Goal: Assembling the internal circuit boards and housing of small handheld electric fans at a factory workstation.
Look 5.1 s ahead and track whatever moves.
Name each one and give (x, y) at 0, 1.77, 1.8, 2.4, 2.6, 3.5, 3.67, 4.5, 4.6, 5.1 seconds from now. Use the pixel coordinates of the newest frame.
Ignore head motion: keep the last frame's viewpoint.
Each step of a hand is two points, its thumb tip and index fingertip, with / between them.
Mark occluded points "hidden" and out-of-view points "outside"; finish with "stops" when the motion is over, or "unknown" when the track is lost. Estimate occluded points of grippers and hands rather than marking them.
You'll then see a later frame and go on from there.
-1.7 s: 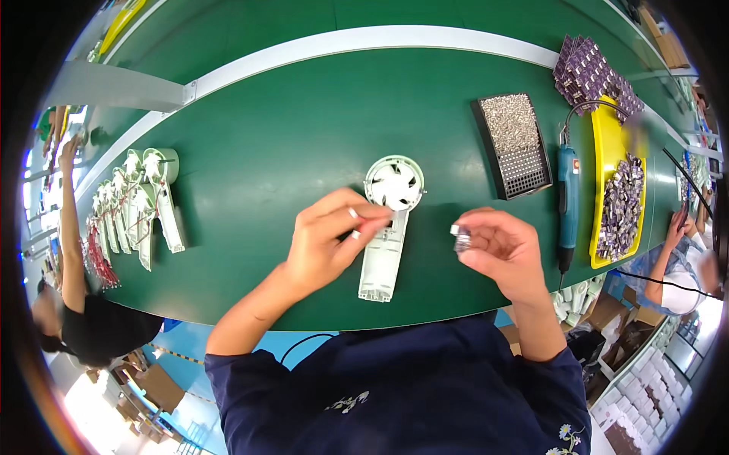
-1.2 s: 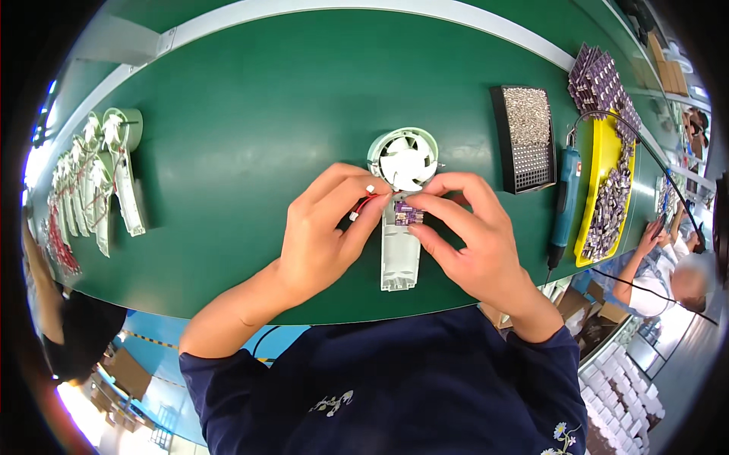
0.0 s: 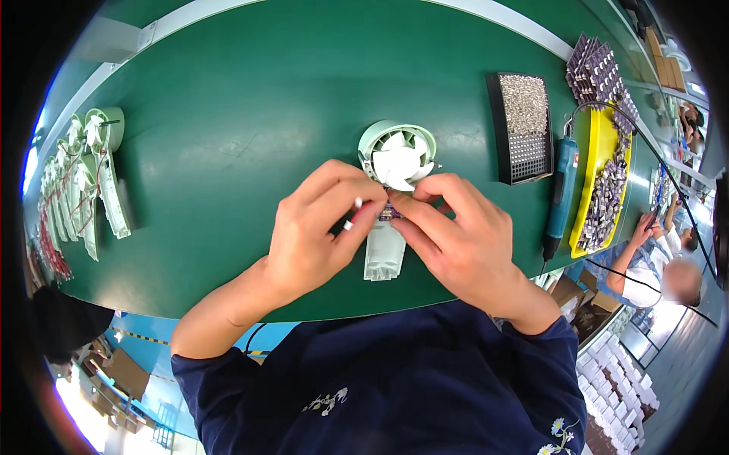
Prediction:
pale green fan housing: (391, 191) (409, 159) (409, 159) (415, 158) (418, 160) (431, 160) (431, 160) (431, 159) (431, 156) (429, 147)
small purple circuit board: (390, 212) (413, 171) (413, 171) (420, 171) (422, 171) (436, 172) stops
teal electric screwdriver: (562, 193) (630, 230) (630, 230) (628, 238) (631, 233) (598, 277) (596, 271) (619, 211) (597, 187) (553, 238)
left hand: (376, 202)/(378, 190) (396, 183)/(401, 171) (396, 183)/(401, 171) (400, 181)/(406, 171) (403, 181)/(408, 171) (420, 179)/(424, 171) (422, 180)/(426, 170) (423, 174)/(431, 155) (423, 175)/(432, 150) (420, 178)/(424, 157)
right hand: (405, 221)/(403, 198) (609, 291)/(635, 188) (609, 292)/(635, 188) (600, 297)/(629, 187) (610, 296)/(639, 191) (578, 363)/(644, 231) (577, 365)/(646, 229) (626, 211)/(617, 181) (589, 194)/(590, 186) (425, 202)/(422, 185)

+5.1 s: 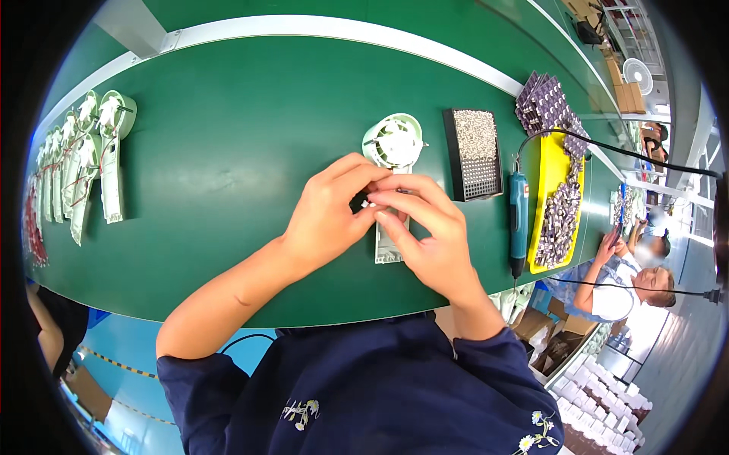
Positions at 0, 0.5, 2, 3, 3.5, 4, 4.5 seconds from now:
pale green fan housing: (392, 171) (394, 185) (406, 184) (404, 186) (397, 187) stops
left hand: (384, 197)/(388, 178) (388, 200)/(392, 182) (406, 190)/(395, 163) (401, 194)/(394, 144) (390, 202)/(389, 128) (389, 203)/(392, 140) (391, 200)/(394, 138)
right hand: (388, 216)/(385, 201) (428, 198)/(414, 186) (446, 190)/(434, 178) (429, 187)/(417, 177) (413, 185)/(399, 179) (423, 177)/(412, 167) (422, 185)/(417, 176)

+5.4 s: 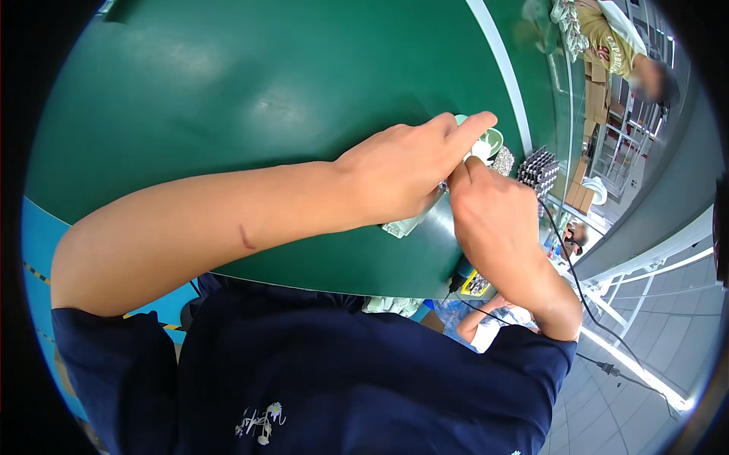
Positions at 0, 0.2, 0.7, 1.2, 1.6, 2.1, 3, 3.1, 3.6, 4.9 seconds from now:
pale green fan housing: (442, 185) (440, 186) (443, 184) (440, 190) (447, 184) (451, 182) (453, 169) (474, 169) (565, 82) (576, 62)
small purple circuit board: hidden hidden (444, 182) hidden hidden hidden (443, 172) (467, 168) hidden hidden
left hand: (431, 180)/(481, 121) (430, 179)/(482, 123) (427, 182)/(480, 130) (435, 181)/(482, 129) (434, 172)/(475, 135) (429, 179)/(478, 133) (423, 184)/(461, 119) (427, 183)/(457, 115) (397, 173)/(408, 152) (393, 169)/(400, 158)
right hand: (472, 201)/(462, 180) (462, 191)/(462, 178) (464, 188)/(467, 178) (479, 197)/(474, 185) (469, 179)/(468, 163) (468, 181)/(468, 166) (455, 181)/(455, 171) (481, 171)/(482, 162) (576, 94)/(574, 90) (532, 61)/(540, 66)

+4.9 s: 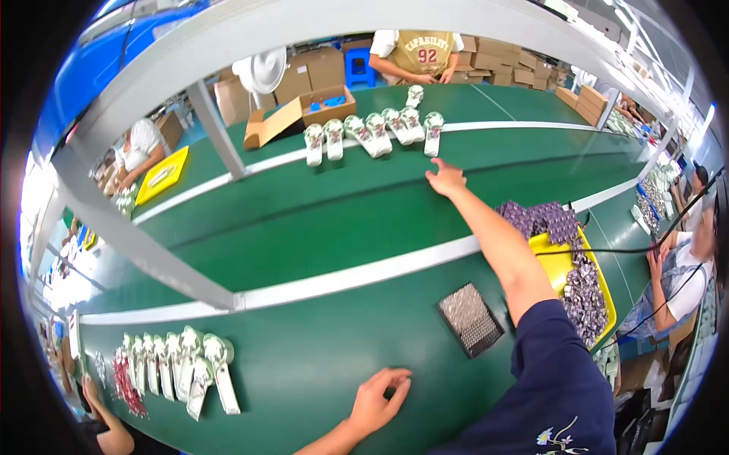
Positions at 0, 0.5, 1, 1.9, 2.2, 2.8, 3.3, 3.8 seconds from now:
pale green fan housing: (222, 370) (222, 370) (222, 370) (215, 378) (273, 359) (392, 377) (396, 378) (398, 377)
small purple circuit board: hidden hidden hidden hidden hidden hidden (554, 315) (429, 382)
left hand: (409, 382)/(409, 373) (405, 383)/(403, 379) (384, 390)/(382, 380) (212, 365)/(211, 362) (253, 360)/(256, 354) (371, 376)/(375, 371) (379, 378)/(382, 372) (380, 380)/(386, 373)
right hand: (428, 171)/(436, 159) (426, 142)/(436, 143) (374, 260)/(364, 246) (393, 438)/(384, 432) (568, 292)/(566, 285) (563, 272)/(566, 266) (567, 312)/(560, 309) (419, 387)/(415, 381)

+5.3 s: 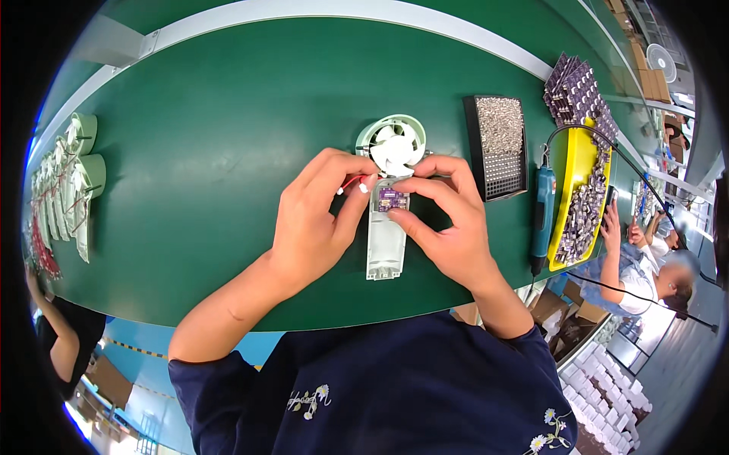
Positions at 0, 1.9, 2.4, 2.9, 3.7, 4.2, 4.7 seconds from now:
teal electric screwdriver: (543, 216) (543, 216) (543, 216) (543, 216) (543, 216) (543, 216) (533, 202)
pale green fan housing: (390, 191) (348, 195) (340, 169) (331, 148) (364, 168) (347, 179) (368, 163)
small purple circuit board: (393, 199) (354, 206) (339, 174) (331, 150) (365, 173) (349, 185) (371, 172)
left hand: (368, 179)/(369, 167) (344, 214)/(349, 201) (325, 178)/(331, 172) (327, 156)/(327, 147) (353, 182)/(355, 171) (339, 195)/(340, 186) (359, 181)/(364, 169)
right hand: (394, 217)/(400, 187) (355, 218)/(360, 191) (615, 334)/(621, 333) (595, 336)/(594, 338) (491, 257)/(491, 255) (490, 295)/(500, 296) (531, 206)/(555, 195)

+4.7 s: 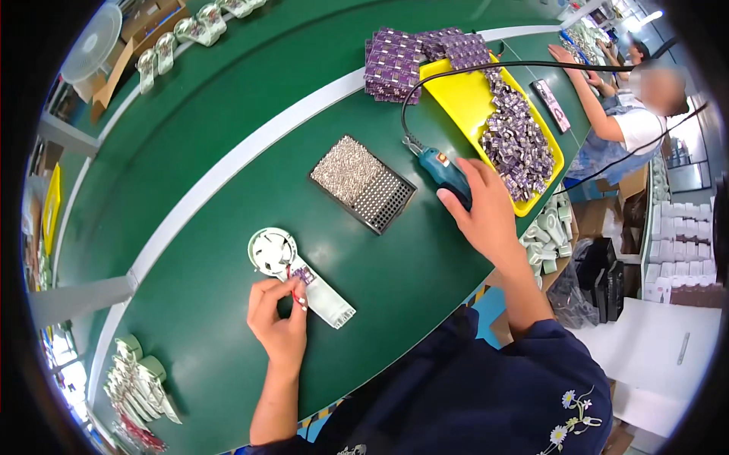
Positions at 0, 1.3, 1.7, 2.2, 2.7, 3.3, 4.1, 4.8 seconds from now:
teal electric screwdriver: (453, 182) (507, 201) (482, 207) (481, 205) (494, 216) (401, 283) (356, 303) (350, 319)
right hand: (452, 189)/(466, 157) (547, 281)/(553, 135) (539, 293)/(534, 137) (546, 294)/(533, 140) (568, 292)/(540, 152) (473, 388)/(391, 249) (396, 406)/(281, 277) (382, 420)/(273, 294)

